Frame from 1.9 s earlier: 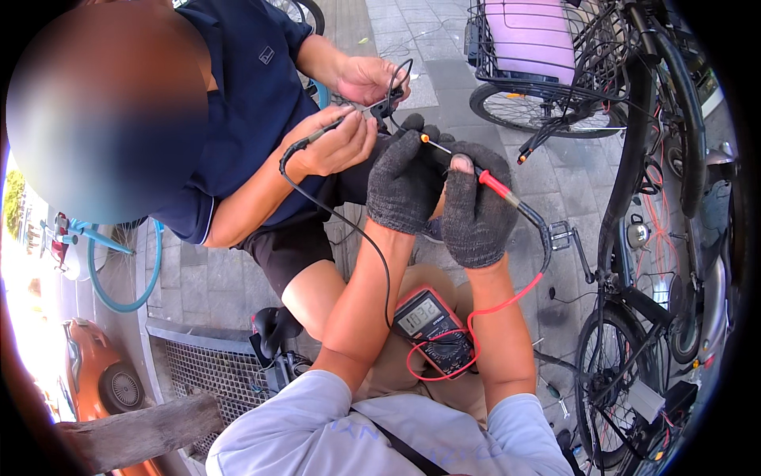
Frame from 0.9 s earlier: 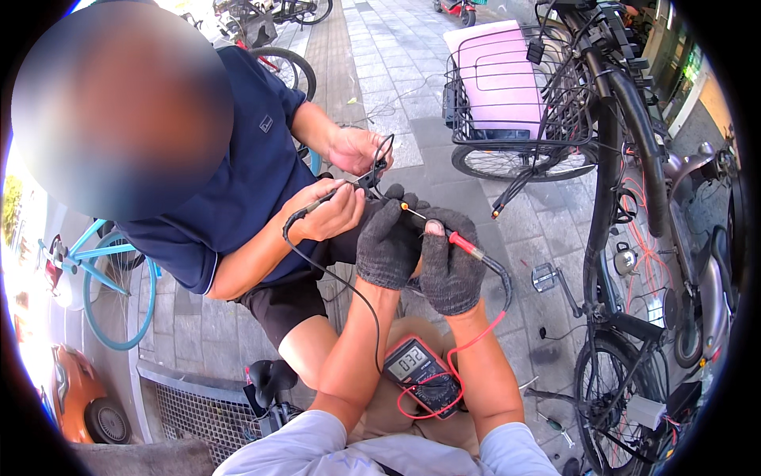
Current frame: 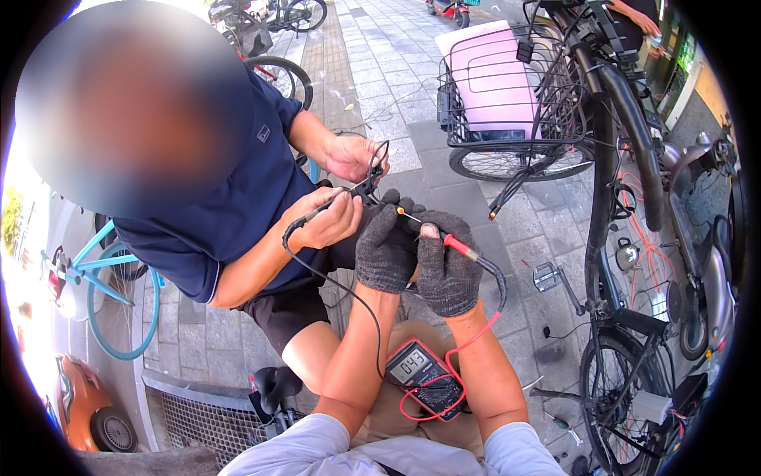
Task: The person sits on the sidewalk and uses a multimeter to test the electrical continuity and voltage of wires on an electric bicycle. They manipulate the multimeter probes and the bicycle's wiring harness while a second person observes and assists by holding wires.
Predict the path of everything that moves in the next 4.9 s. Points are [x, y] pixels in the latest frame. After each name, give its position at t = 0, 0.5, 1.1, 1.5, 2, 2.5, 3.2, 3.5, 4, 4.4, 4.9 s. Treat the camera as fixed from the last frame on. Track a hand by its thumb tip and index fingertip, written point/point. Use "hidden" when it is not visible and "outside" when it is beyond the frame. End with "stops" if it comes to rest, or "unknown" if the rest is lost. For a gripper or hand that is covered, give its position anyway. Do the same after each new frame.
red multimeter probe: [455, 244] [454, 244] [455, 245] [455, 246] [454, 246] [466, 249] [438, 212] [428, 205] [434, 206] [439, 203] [438, 198]
black cable with orange connector: [400, 211] [398, 210] [399, 211] [399, 211] [399, 211] [407, 214] [420, 187] [428, 185] [437, 189] stops
left hand: [386, 217]/[390, 196] [386, 216]/[389, 195] [388, 216]/[391, 197] [388, 216]/[392, 196] [390, 217]/[391, 198] [395, 218]/[400, 199] [430, 225]/[439, 212] [436, 230]/[441, 219] [449, 243]/[451, 227] [434, 230]/[439, 215] [434, 231]/[443, 221]
right hand: [427, 231]/[425, 218] [426, 231]/[424, 216] [428, 231]/[424, 217] [429, 229]/[424, 219] [428, 230]/[424, 220] [440, 232]/[434, 223] [411, 196]/[409, 186] [403, 197]/[403, 188] [411, 196]/[408, 189] [414, 193]/[411, 189] [413, 190]/[411, 188]

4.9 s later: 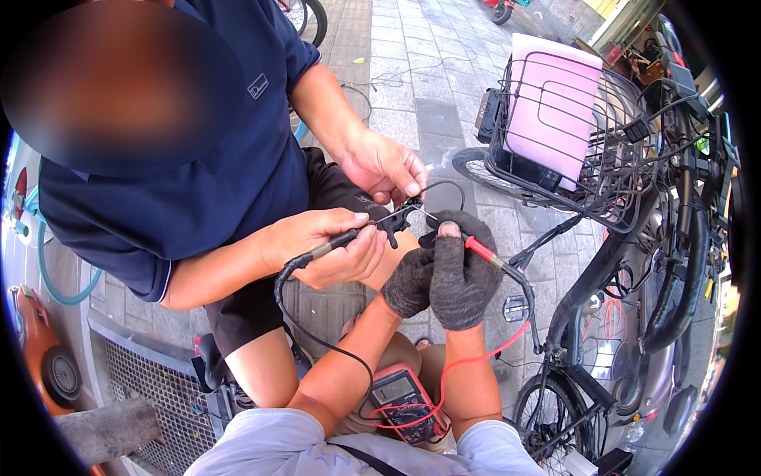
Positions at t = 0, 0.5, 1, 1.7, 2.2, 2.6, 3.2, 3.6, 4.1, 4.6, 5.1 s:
red multimeter probe: [477, 246] [481, 242] [485, 247] [483, 242] [482, 240] [481, 241] [494, 258] [486, 249] [480, 244] stops
left hand: [443, 260]/[454, 250] [454, 273]/[464, 257] [455, 272]/[464, 257] unknown
right hand: [450, 226]/[445, 219] [455, 225]/[447, 219] [457, 229]/[452, 223] [453, 222]/[448, 217] [455, 222]/[446, 217] [454, 223]/[446, 217] [468, 237]/[464, 225] [460, 228]/[452, 220] [453, 224]/[448, 216] stops

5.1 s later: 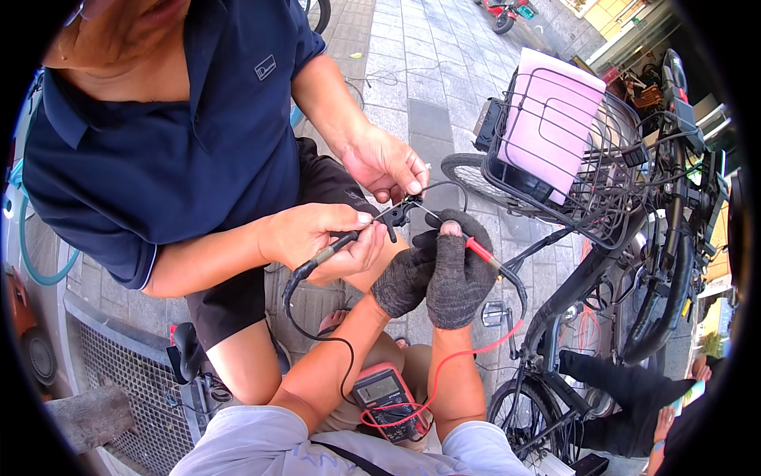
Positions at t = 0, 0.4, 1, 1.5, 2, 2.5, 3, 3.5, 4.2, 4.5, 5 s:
red multimeter probe: [477, 248] [477, 247] [475, 243] [476, 243] [472, 247] [475, 245] [473, 245] [497, 254] [481, 251] [488, 251] [503, 269]
black cable with orange connector: [465, 205] [464, 205] [463, 202] [465, 202] [463, 201] [463, 201] [461, 204] [462, 216] [457, 219] [458, 218] [449, 234]
right hand: [451, 224]/[444, 218] [452, 225]/[444, 219] [451, 221]/[443, 215] [452, 221]/[445, 213] [449, 222]/[443, 213] [448, 223]/[441, 214] [446, 224]/[440, 218] [475, 235]/[451, 239] [458, 236]/[440, 234] [470, 239]/[446, 235] [493, 245]/[471, 241]

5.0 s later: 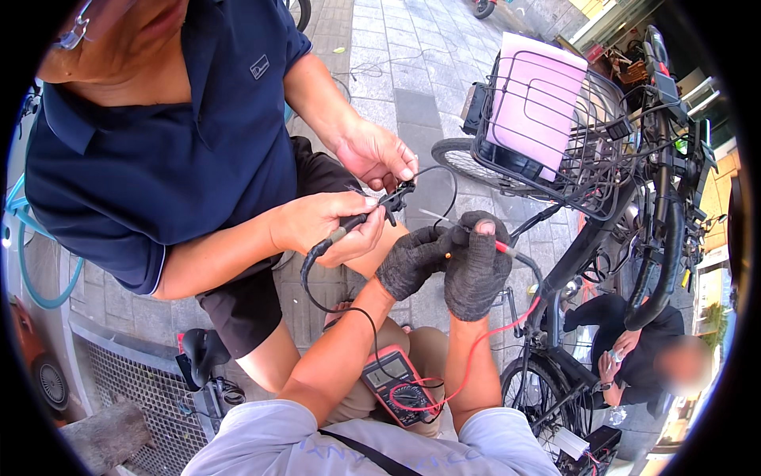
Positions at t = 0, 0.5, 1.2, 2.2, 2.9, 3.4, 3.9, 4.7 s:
red multimeter probe: [498, 245] [480, 235] [476, 231] [479, 231] [478, 227] [479, 227] [483, 231] [516, 274]
black cable with orange connector: [444, 217] [454, 194] [453, 192] [453, 196] [454, 191] [455, 193] [459, 195] [442, 225]
left hand: [449, 245]/[456, 236] [447, 254]/[453, 224] [441, 251]/[452, 238] [440, 251]/[448, 226] [443, 252]/[451, 228] [442, 250]/[451, 229] [445, 252]/[453, 220] [444, 245]/[455, 237]
right hand: [487, 222]/[465, 220] [462, 211]/[449, 208] [457, 206]/[444, 204] [460, 209]/[444, 209] [463, 205]/[444, 204] [463, 205]/[446, 207] [469, 207]/[449, 210] [493, 259]/[494, 246]

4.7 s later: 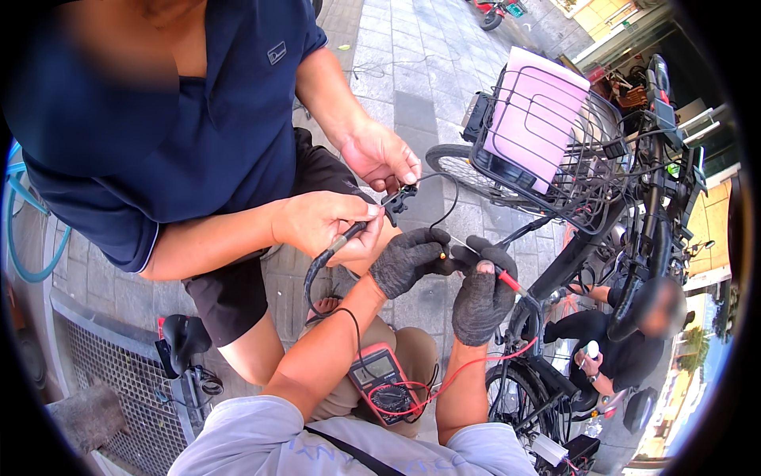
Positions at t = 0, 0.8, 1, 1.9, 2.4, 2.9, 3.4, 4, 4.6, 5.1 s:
red multimeter probe: [507, 278] [477, 290] [476, 288] [467, 286] [467, 286] [471, 281] [473, 281] [470, 286] [466, 285] [464, 284]
left hand: [437, 247]/[447, 240] [424, 238]/[434, 226] [421, 236]/[432, 225] [414, 234]/[427, 222] [414, 235]/[427, 222] [422, 232]/[431, 223] [423, 225]/[437, 217] [420, 230]/[431, 221] stops
right hand: [486, 263]/[487, 250] [457, 269]/[458, 260] [455, 267]/[456, 258] [449, 267]/[452, 256] [448, 266]/[451, 255] [450, 261]/[452, 252] [459, 263]/[462, 251] [453, 265]/[457, 253] [447, 266]/[452, 254] [446, 265]/[450, 254]

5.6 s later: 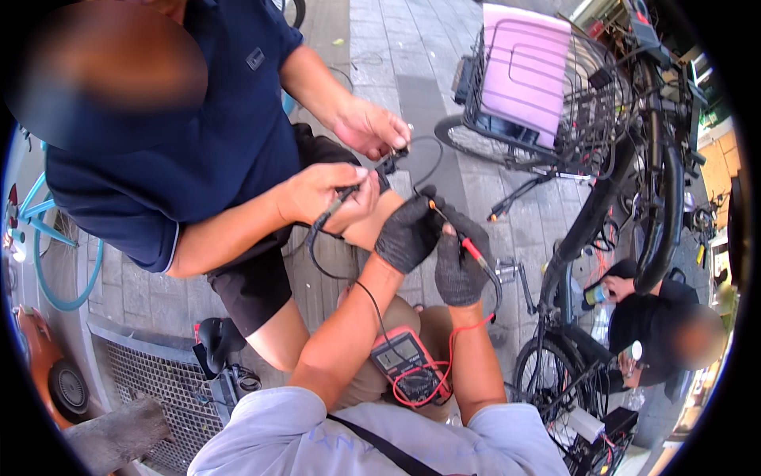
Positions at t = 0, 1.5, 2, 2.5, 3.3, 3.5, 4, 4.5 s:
left hand: [422, 205]/[431, 191] [416, 200]/[427, 189] [418, 202]/[428, 188] [420, 203]/[431, 191] [419, 202]/[429, 189] [419, 201]/[428, 189] [419, 201]/[429, 188] [413, 193]/[428, 188]

